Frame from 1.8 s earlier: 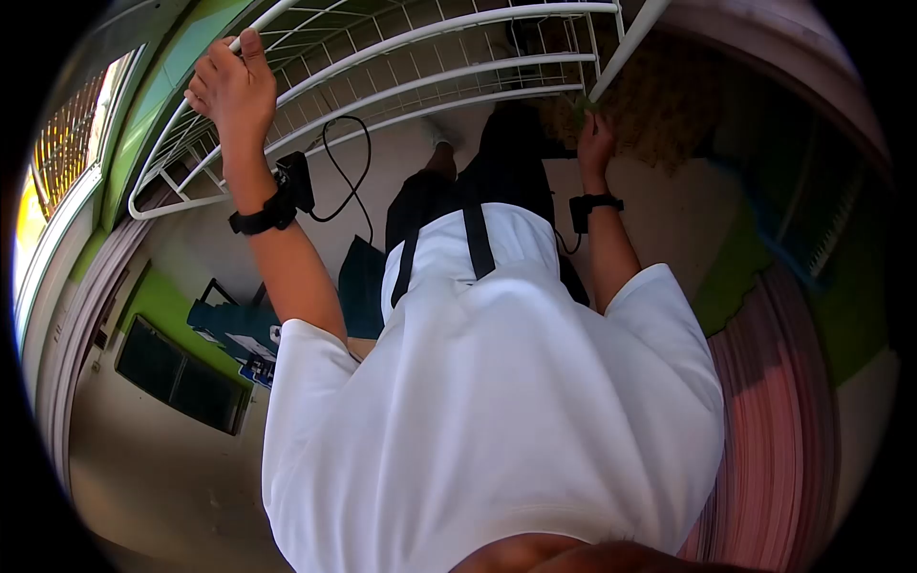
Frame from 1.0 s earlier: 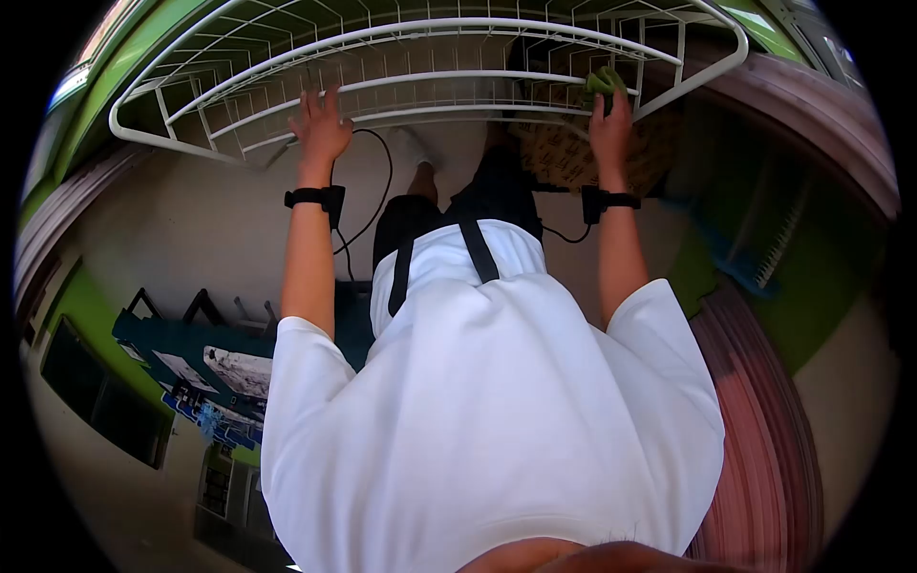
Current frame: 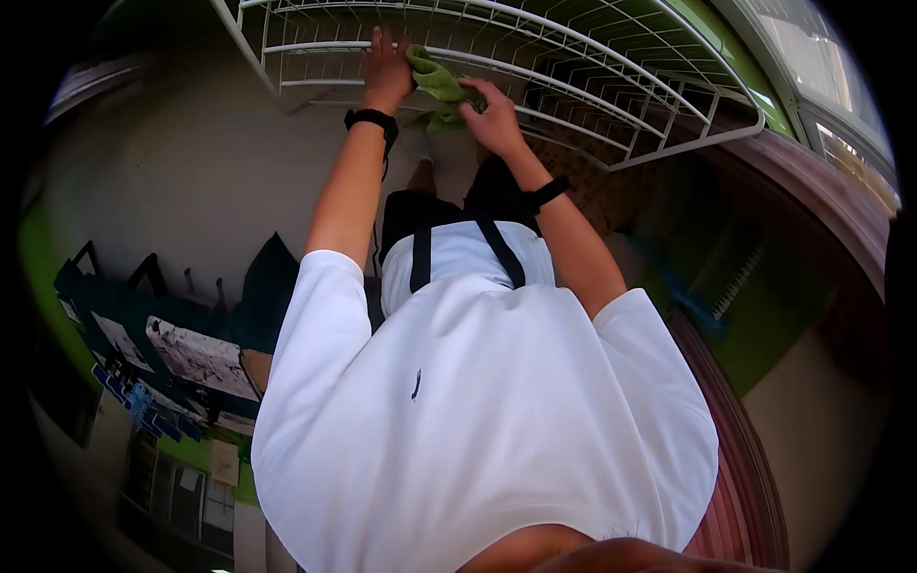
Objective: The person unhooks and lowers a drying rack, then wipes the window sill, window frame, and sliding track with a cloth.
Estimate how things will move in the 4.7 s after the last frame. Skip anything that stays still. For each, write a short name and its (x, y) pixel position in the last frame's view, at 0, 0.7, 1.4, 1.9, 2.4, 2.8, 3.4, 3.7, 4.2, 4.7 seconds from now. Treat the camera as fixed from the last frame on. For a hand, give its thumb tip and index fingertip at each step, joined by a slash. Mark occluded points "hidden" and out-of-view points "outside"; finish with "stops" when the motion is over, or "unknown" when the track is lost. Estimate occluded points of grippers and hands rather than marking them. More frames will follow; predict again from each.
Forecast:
green cloth: (438, 86) (572, 131) (562, 123) (407, 109) (246, 42) outside (216, 23) outside hidden outside
white wire rack: (487, 64) (475, 63) (478, 42) outside outside outside outside outside outside outside
left hand: (408, 67)/(405, 35) (403, 84)/(405, 80) (404, 86)/(406, 86) (412, 120)/(416, 92) (244, 49)/(234, 44) outside (218, 36)/(203, 19) outside unknown
right hand: (464, 103)/(462, 78) (561, 129)/(572, 121) (559, 133)/(563, 119) (413, 113)/(403, 94) outside outside outside outside stops

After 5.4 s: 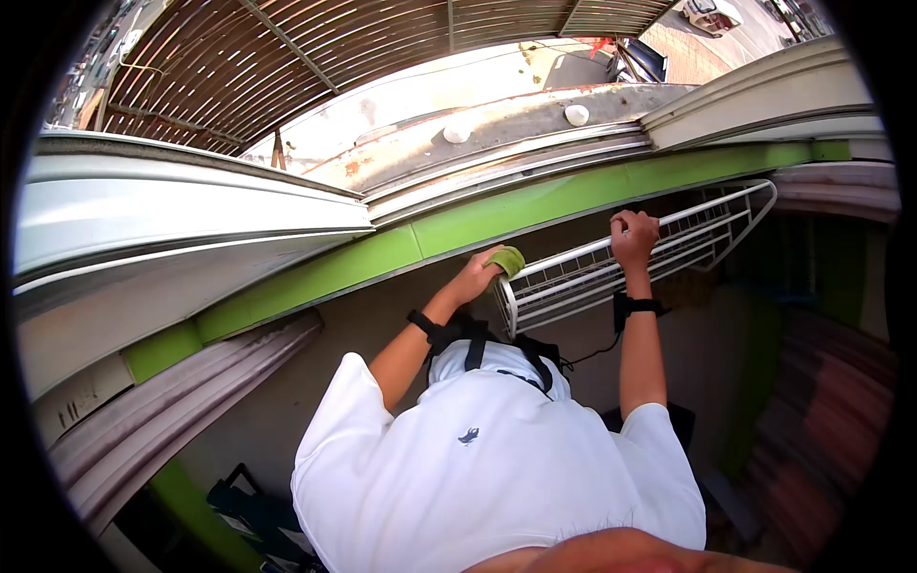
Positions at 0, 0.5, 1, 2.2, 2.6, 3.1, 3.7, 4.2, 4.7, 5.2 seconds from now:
green cloth: (507, 261) (514, 281) (506, 279) (512, 309) (515, 312) (517, 311) (522, 250) (501, 250) (569, 185) (612, 186)
left hand: (503, 265)/(516, 258) (517, 299)/(526, 280) (490, 301)/(516, 295) (503, 332)/(499, 322) (510, 338)/(512, 315) (504, 323)/(512, 304) (519, 290)/(526, 268) (493, 262)/(494, 235) (453, 250)/(453, 234) (463, 262)/(463, 232)
right hand: (618, 218)/(616, 223) (622, 208)/(619, 214) (622, 208)/(621, 213) (622, 220)/(621, 228) (626, 217)/(626, 226) (627, 217)/(627, 225) (620, 218)/(621, 227) (493, 269)/(495, 226) (545, 217)/(545, 190) (616, 201)/(620, 180)

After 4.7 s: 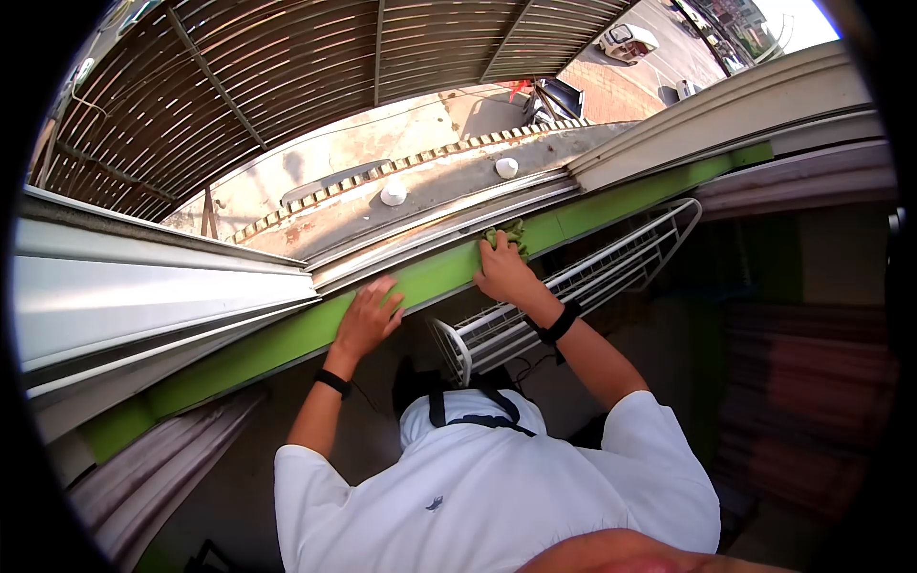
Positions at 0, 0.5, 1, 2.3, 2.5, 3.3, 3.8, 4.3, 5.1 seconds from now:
green cloth: (506, 238) (545, 232) (598, 213) (478, 248) (475, 247) (355, 328) (275, 353) (302, 349) (175, 399)
left hand: (399, 312)/(398, 296) (410, 323)/(408, 294) (405, 321)/(401, 282) (403, 324)/(398, 284) (404, 322)/(398, 283) (347, 348)/(347, 330) (276, 367)/(255, 349) (301, 367)/(288, 347) (176, 411)/(162, 400)
right hand: (485, 271)/(484, 245) (549, 246)/(552, 225) (597, 224)/(604, 221) (464, 267)/(481, 257) (467, 269)/(480, 257) (419, 371)/(419, 335) (459, 378)/(453, 350) (467, 380)/(455, 346) (273, 431)/(260, 402)

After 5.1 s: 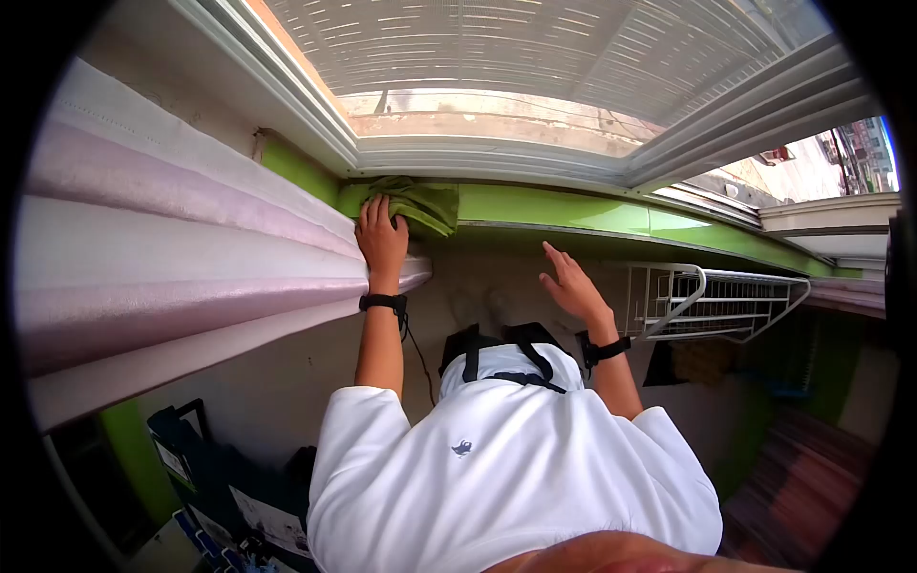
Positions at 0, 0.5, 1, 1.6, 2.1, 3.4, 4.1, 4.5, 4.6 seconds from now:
green cloth: (413, 203) (457, 199) (460, 216) (322, 384) (201, 370) (165, 222) (200, 229) (109, 293) (105, 290)
pink pleated curtain: hidden hidden hidden (128, 273) (128, 273) (93, 252) (76, 272) (83, 230) (83, 246)
left hand: (400, 216)/(389, 197) (459, 211)/(444, 190) (438, 229)/(437, 213) (332, 399)/(317, 384) (222, 401)/(215, 392) (109, 261)/(98, 247) (71, 289)/(64, 285) (93, 286)/(96, 265) (100, 308)/(103, 283)
right hand: (542, 280)/(546, 247) (553, 231)/(573, 200) (552, 231)/(571, 198) (386, 398)/(369, 362) (187, 349)/(184, 335) (159, 223)/(168, 211) (194, 229)/(202, 216) (107, 294)/(109, 281) (103, 294)/(107, 283)

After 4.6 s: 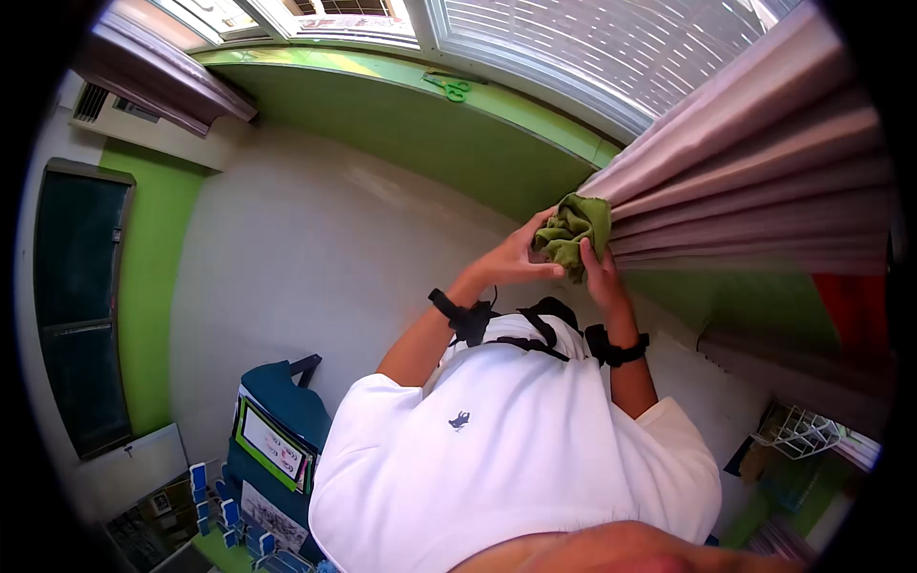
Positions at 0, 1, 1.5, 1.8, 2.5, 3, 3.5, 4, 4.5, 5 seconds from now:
green cloth: (575, 232) (374, 69) (378, 56) (359, 58) (329, 53) (382, 61) (349, 56) (367, 58) (382, 66) (333, 53)
pink pleated curtain: (738, 179) (562, 56) stops
left hand: (563, 269)/(561, 209) (365, 76)/(362, 66) (369, 70)/(377, 55) (346, 70)/(358, 51) (226, 0)/outside (135, 29)/(126, 27) (144, 22)/(137, 20) (158, 12)/(152, 10) outside (304, 63)/(320, 39)
right hand: (579, 243)/(578, 221) (380, 95)/(361, 88) (369, 76)/(369, 65) (352, 74)/(354, 60) (322, 56)/(337, 55) (379, 67)/(388, 54) (345, 61)/(354, 51) (361, 58)/(375, 56) (379, 64)/(393, 64) (329, 52)/(339, 53)

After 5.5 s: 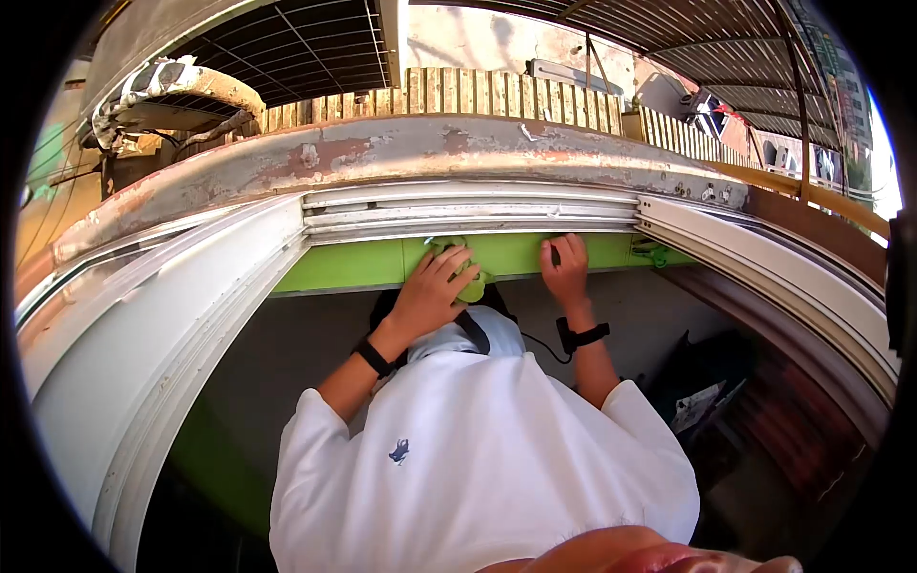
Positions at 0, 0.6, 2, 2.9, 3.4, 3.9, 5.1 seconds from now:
green cloth: (458, 268) (464, 283) (405, 278) (356, 309) (240, 302) (360, 292) (163, 274)
left hand: (462, 308)/(480, 269) (448, 296)/(476, 279) (408, 300)/(410, 275) (367, 319)/(351, 292) (238, 294)/(225, 292) (374, 290)/(333, 276) (156, 279)/(146, 272)
right hand: (546, 244)/(549, 250) (545, 243)/(550, 248) (515, 279)/(521, 284) (567, 249)/(571, 254) (546, 254)/(551, 261) (421, 288)/(433, 289) (252, 343)/(243, 339)

